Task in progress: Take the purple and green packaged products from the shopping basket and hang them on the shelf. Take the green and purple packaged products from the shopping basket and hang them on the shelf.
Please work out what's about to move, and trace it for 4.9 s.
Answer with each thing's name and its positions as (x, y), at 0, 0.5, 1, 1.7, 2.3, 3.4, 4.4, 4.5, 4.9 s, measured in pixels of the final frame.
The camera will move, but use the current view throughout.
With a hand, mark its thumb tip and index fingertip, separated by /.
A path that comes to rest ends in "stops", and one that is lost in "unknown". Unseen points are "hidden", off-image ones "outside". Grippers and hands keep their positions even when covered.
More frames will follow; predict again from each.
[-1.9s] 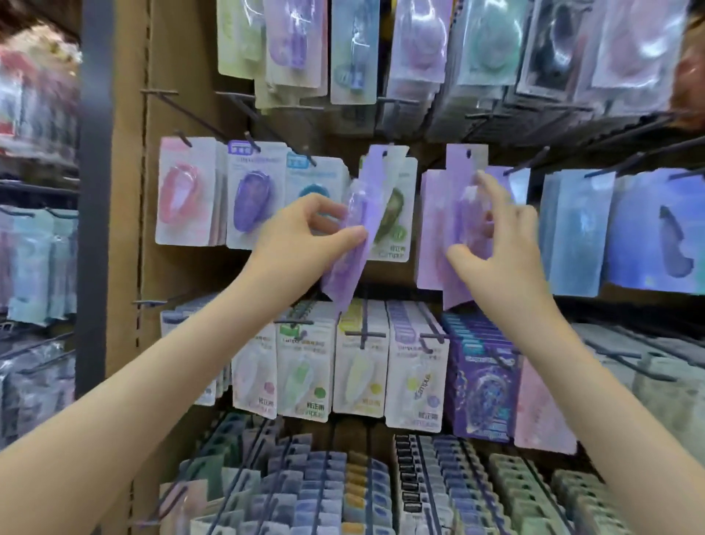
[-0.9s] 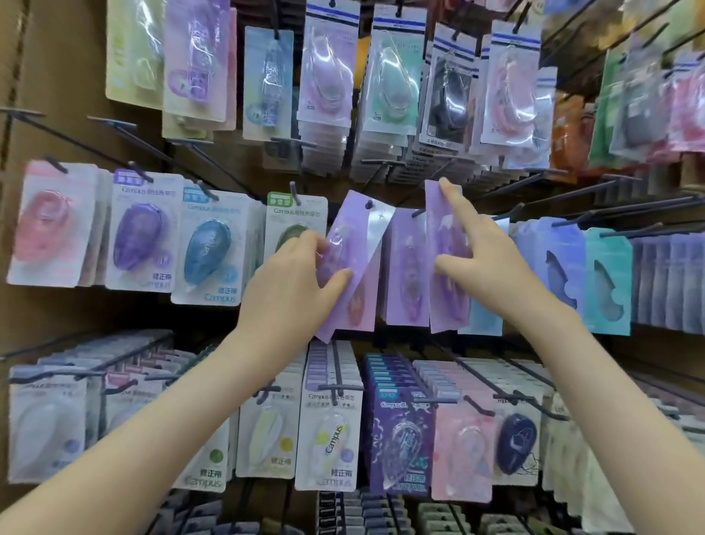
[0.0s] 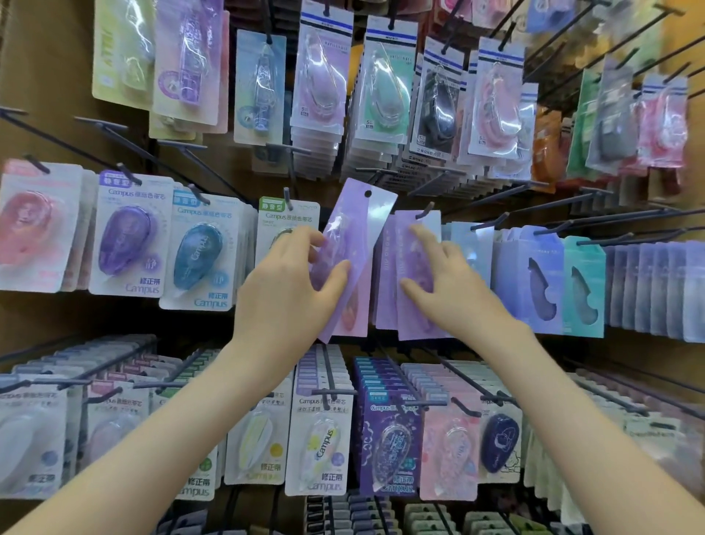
purple correction tape pack: (419, 274) (414, 304) hidden hidden hidden hidden hidden hidden hidden
purple correction tape pack: (349, 256) (400, 262) (429, 255) (428, 276) (419, 274) hidden hidden hidden hidden
left hand: (345, 261)/(326, 243) (399, 288)/(376, 266) (442, 273)/(418, 217) (449, 278)/(420, 222) (431, 277)/(415, 222) unknown
right hand: (404, 272)/(413, 212) (418, 251)/(416, 232) (445, 238)/(445, 210) (443, 246)/(445, 189) (438, 217)/(437, 196) outside unknown

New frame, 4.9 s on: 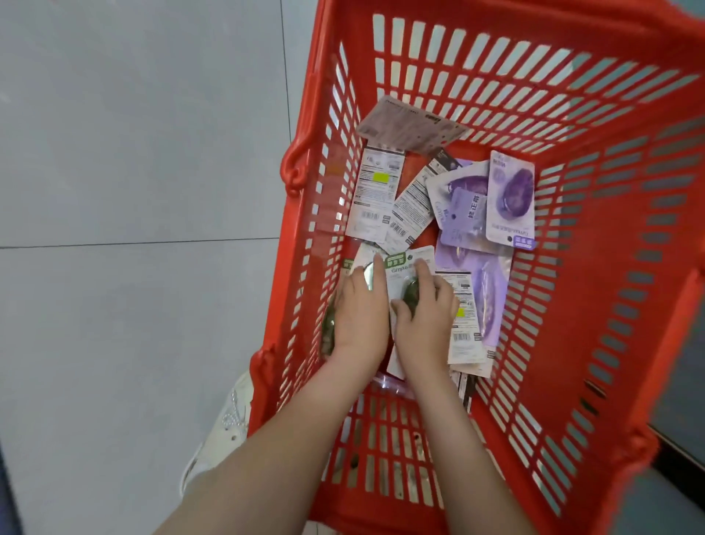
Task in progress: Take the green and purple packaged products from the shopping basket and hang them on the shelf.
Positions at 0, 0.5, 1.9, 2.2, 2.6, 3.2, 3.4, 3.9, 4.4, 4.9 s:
green Campus correction tape pack: (411, 289) outside hidden hidden hidden hidden hidden hidden hidden hidden
green Campus correction tape pack: (369, 281) (454, 350) hidden hidden hidden hidden hidden hidden hidden hidden
left hand: (375, 320)/(372, 272) (436, 405)/(430, 268) unknown
right hand: (399, 302)/(419, 258) (639, 392)/outside unknown

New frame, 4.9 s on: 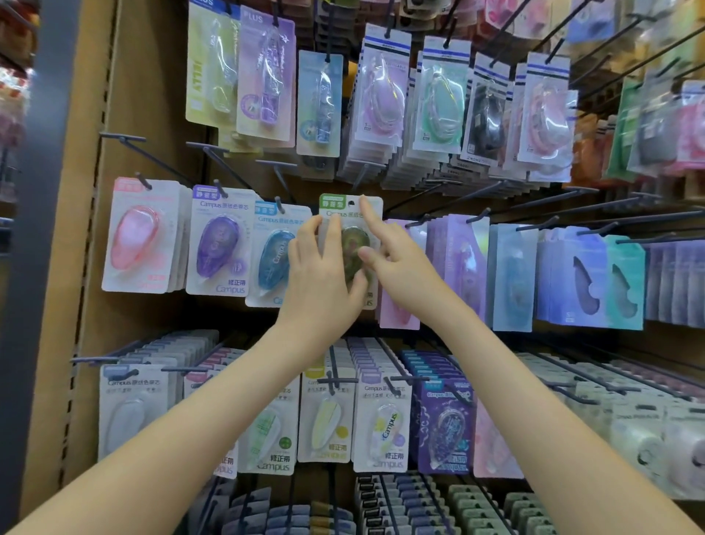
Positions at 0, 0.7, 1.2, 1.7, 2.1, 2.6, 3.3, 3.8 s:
left hand: (356, 271)/(332, 222) (367, 264)/(346, 222) (302, 304)/(292, 252) outside unknown
right hand: (359, 245)/(360, 191) (365, 241)/(364, 197) (336, 277)/(346, 221) outside unknown

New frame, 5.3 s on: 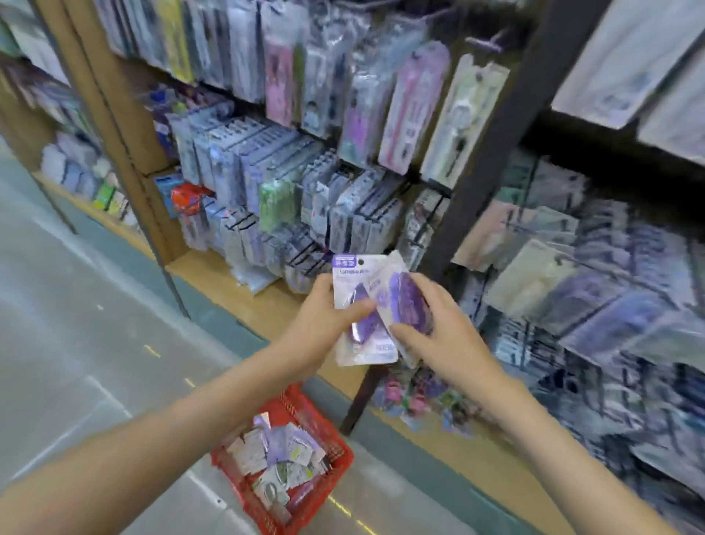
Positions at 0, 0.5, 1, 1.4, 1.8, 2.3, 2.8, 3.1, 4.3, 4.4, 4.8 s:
purple Campus correction tape pack: (402, 303) outside outside hidden hidden hidden outside outside hidden hidden hidden
purple Campus correction tape pack: (361, 310) outside outside hidden hidden outside outside outside outside outside outside
left hand: (374, 305)/(364, 290) outside outside unknown
right hand: (389, 318)/(399, 274) outside outside unknown

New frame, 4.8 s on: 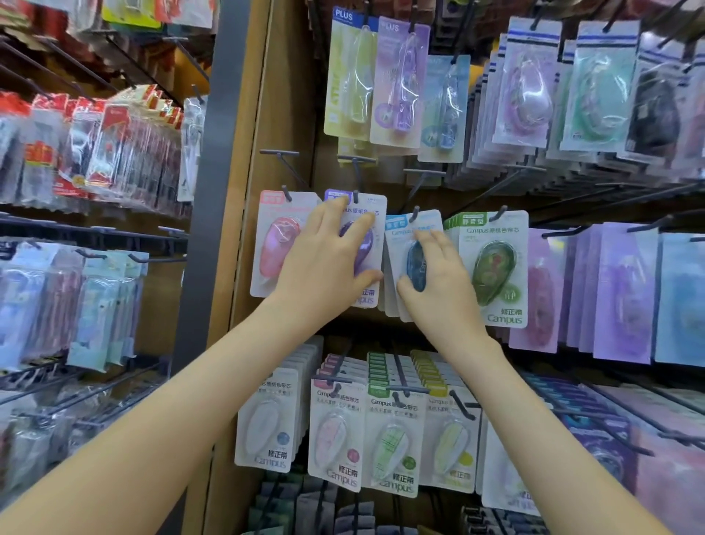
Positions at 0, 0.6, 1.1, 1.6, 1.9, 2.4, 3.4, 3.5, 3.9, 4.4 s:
left hand: (379, 269)/(368, 206) (374, 263)/(368, 201) (365, 273)/(355, 223) outside/(9, 471) outside unknown
right hand: (403, 271)/(416, 224) (384, 271)/(408, 222) (382, 280)/(404, 221) (38, 486)/(66, 418) outside outside outside outside outside outside

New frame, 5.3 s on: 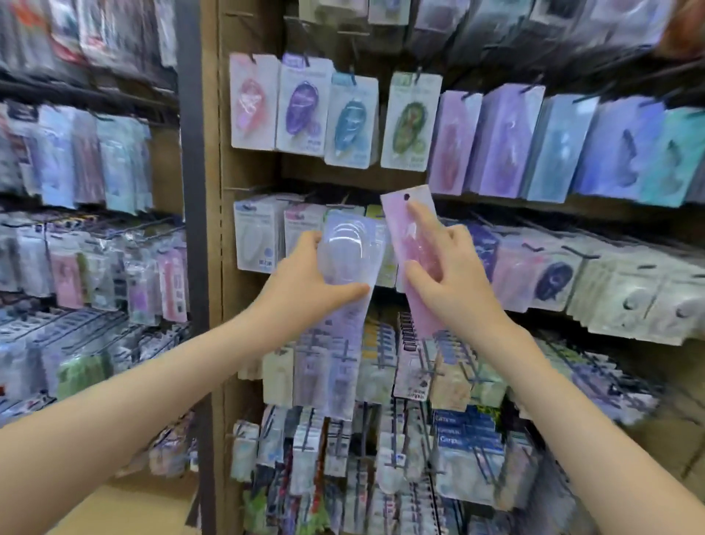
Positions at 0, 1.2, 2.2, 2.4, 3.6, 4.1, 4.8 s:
pink correction tape pack: (420, 258) (477, 149) (475, 144) (473, 143) (464, 141) (464, 141) hidden
pale blue correction tape pack: (348, 268) (391, 143) (390, 140) (391, 138) (498, 198) outside outside
left hand: (367, 279)/(330, 231) (407, 158)/(377, 104) (388, 165)/(370, 102) (387, 163)/(371, 100) (485, 211)/(494, 167) outside outside
right hand: (408, 256)/(410, 196) (467, 136)/(480, 82) (468, 133)/(477, 81) (465, 136)/(475, 75) (491, 213)/(501, 165) outside outside

